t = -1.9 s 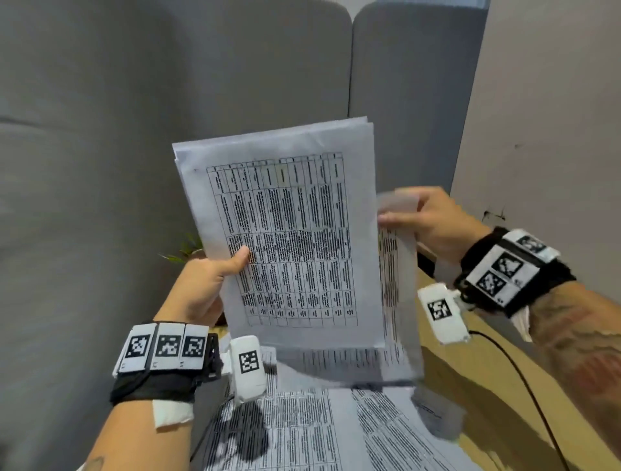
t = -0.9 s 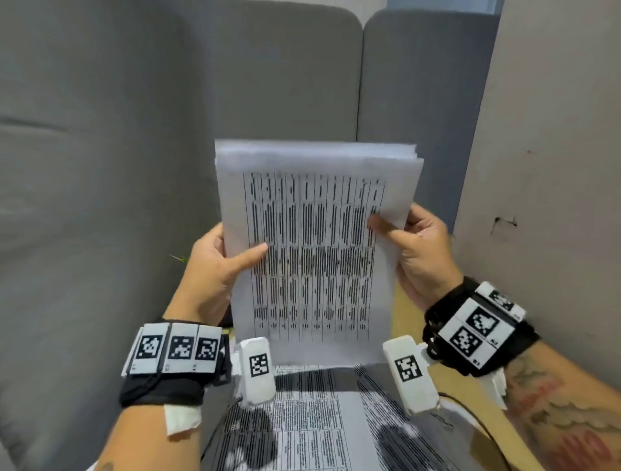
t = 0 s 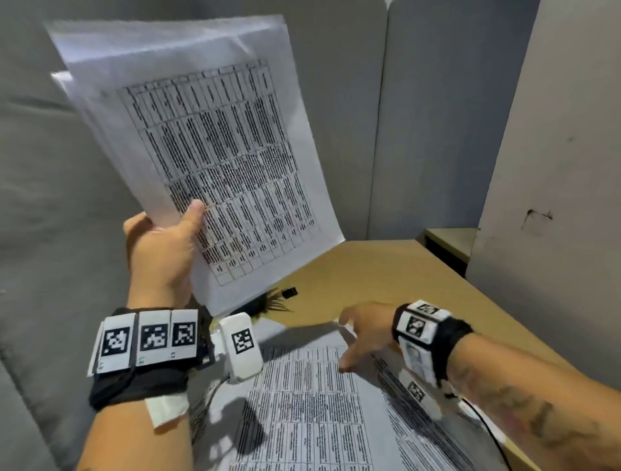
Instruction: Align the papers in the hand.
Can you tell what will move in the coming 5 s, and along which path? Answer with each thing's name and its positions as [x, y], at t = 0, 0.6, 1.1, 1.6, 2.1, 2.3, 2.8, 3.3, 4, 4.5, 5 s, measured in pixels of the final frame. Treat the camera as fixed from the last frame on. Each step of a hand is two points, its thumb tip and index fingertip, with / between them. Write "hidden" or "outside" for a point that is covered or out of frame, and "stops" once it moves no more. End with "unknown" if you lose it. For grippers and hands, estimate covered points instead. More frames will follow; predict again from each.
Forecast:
stack of printed papers: [209, 160] [230, 184] [334, 213] [341, 233] [240, 181] [253, 180] [242, 182] [243, 182] [295, 208] [357, 263] [371, 273]
printed paper sheet: [309, 408] [330, 394] [355, 258] [356, 246] hidden hidden hidden hidden hidden hidden hidden
few printed paper sheets: hidden hidden hidden hidden [360, 410] [356, 418] [325, 400] [325, 400] [387, 291] [390, 298] [394, 288]
left hand: [202, 200]/[197, 199] [209, 210]/[205, 230] [297, 248]/[299, 252] [306, 239]/[310, 238] [212, 200]/[215, 226] [218, 202]/[214, 235] [214, 211]/[223, 211] [212, 211]/[222, 205] [259, 222]/[263, 221] [309, 264]/[318, 259] [310, 235]/[345, 242]
right hand: [338, 361]/[341, 326] [356, 315]/[367, 311] [390, 178]/[394, 164] [399, 167]/[408, 159] [343, 375]/[335, 326] [336, 378]/[352, 347] [318, 333]/[315, 325] [311, 357]/[308, 327] [407, 213]/[420, 208] [415, 207]/[434, 205] [421, 197]/[438, 195]

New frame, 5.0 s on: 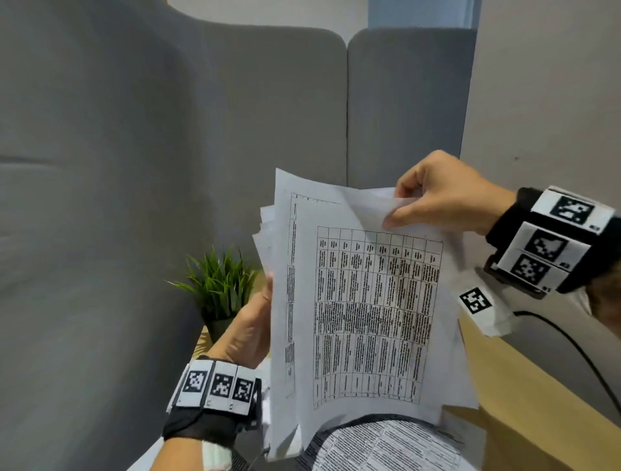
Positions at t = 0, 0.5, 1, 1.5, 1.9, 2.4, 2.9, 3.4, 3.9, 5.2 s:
stack of printed papers: [344, 301] [367, 307] [374, 314] [355, 312] [342, 295] [344, 304] [336, 296] [277, 203] [189, 184] [184, 182]
few printed paper sheets: [369, 313] [384, 316] [381, 321] hidden hidden hidden hidden hidden hidden hidden
few printed paper sheets: [383, 447] [383, 447] [383, 447] [383, 447] [383, 447] [383, 447] [383, 447] [383, 447] outside outside
left hand: [282, 270]/[318, 272] [278, 272]/[301, 258] [319, 295]/[320, 283] [308, 286]/[305, 277] [296, 277]/[292, 252] [300, 272]/[301, 261] [307, 286]/[304, 267] [241, 250]/[243, 244] [171, 230]/[172, 248] [166, 231]/[172, 242]
right hand: [385, 224]/[400, 221] [410, 232]/[425, 229] [423, 224]/[430, 192] [397, 282]/[394, 255] [385, 277]/[375, 243] [377, 287]/[362, 259] [362, 293]/[362, 268] [373, 248]/[344, 265] [275, 451]/[273, 390] [277, 426]/[289, 396]

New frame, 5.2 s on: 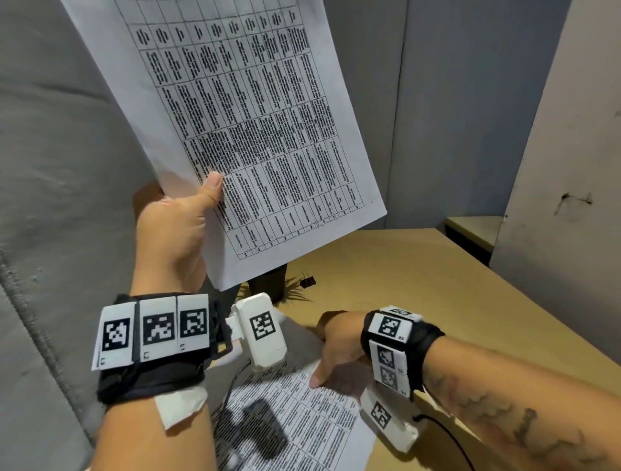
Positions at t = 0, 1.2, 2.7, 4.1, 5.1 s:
stack of printed papers: [238, 121] [408, 258] [400, 268] [407, 272] [415, 276]
few printed paper sheets: [286, 413] [433, 263] hidden hidden hidden
left hand: [218, 174]/[223, 186] [351, 270]/[361, 266] [355, 239]/[351, 221] [370, 248]/[365, 227] [380, 255]/[368, 227]
right hand: [314, 378]/[325, 352] [439, 186]/[461, 178] [444, 240]/[433, 209] [450, 208]/[499, 140] [472, 189]/[462, 162]

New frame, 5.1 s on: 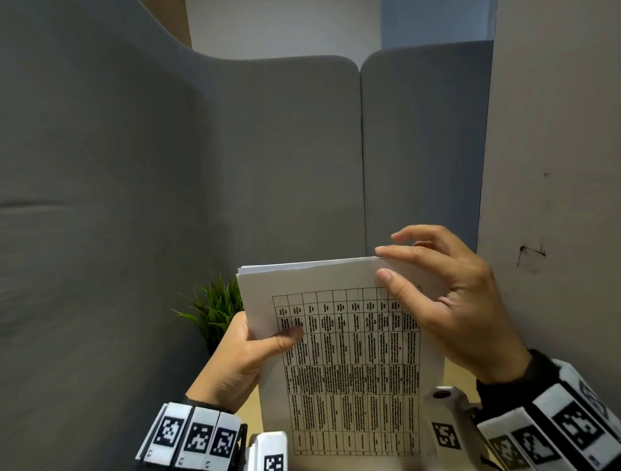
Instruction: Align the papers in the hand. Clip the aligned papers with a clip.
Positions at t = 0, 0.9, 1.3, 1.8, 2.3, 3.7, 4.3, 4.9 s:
stack of printed papers: [344, 364] [349, 372] [347, 363] [349, 369] [349, 375] [360, 430] [326, 428] [326, 428]
left hand: [306, 346]/[306, 309] [331, 334]/[341, 314] [320, 320]/[323, 317] [300, 339]/[304, 299] [286, 308]/[293, 292] [320, 395]/[326, 390] [293, 397]/[277, 404] [290, 403]/[284, 410]
right hand: [388, 273]/[380, 246] [312, 334]/[332, 259] [319, 327]/[333, 231] [403, 318]/[387, 273] [399, 306]/[386, 273] [400, 396]/[414, 399] [294, 346]/[288, 336] [282, 350]/[269, 343]

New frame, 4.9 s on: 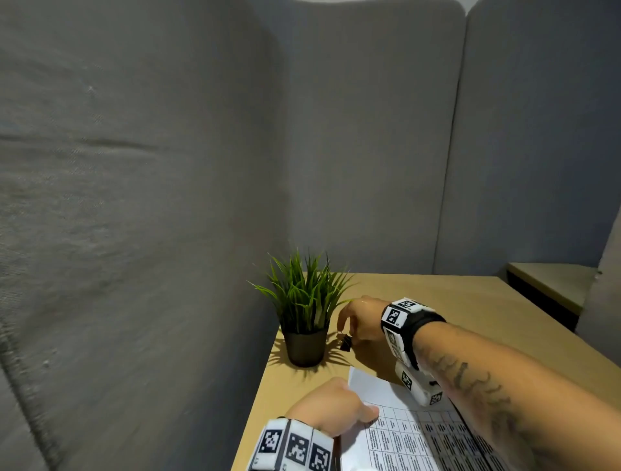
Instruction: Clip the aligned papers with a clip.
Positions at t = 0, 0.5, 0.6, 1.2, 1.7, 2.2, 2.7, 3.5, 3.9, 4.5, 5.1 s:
stack of printed papers: [412, 435] [412, 435] [412, 435] [428, 437] [441, 468] [461, 451] [476, 458] [475, 465] [486, 440] [496, 453] outside
black binder clip: [345, 343] [355, 352] [356, 354] [428, 312] [482, 429] [495, 351] [497, 349] [492, 356] [462, 313] [488, 340] [416, 409]
left hand: [374, 404]/[363, 408] [374, 404]/[360, 413] [375, 406]/[359, 410] [383, 388]/[382, 382] [381, 384]/[389, 379] [414, 358]/[420, 356] [431, 360]/[442, 381] [429, 362]/[453, 374] [407, 342]/[414, 335] [422, 352]/[430, 345] [361, 358]/[366, 339]
right hand: [355, 339]/[340, 329] [350, 349]/[341, 347] [349, 350]/[346, 344] [419, 316]/[415, 299] [492, 440]/[466, 397] [499, 356]/[486, 343] [521, 353]/[519, 365] [500, 362]/[498, 350] [520, 341]/[468, 314] [503, 383]/[481, 320] [588, 424]/[564, 379]

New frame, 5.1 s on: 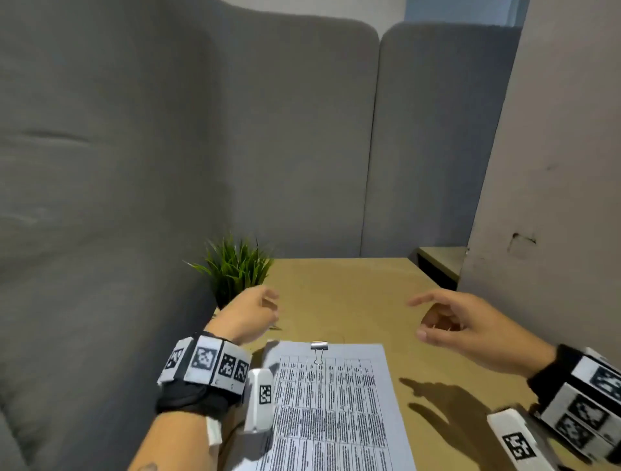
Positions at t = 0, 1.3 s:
stack of printed papers: [325, 413] [338, 415]
left hand: [279, 313]/[285, 300] outside/[272, 463]
right hand: [415, 334]/[406, 309] outside

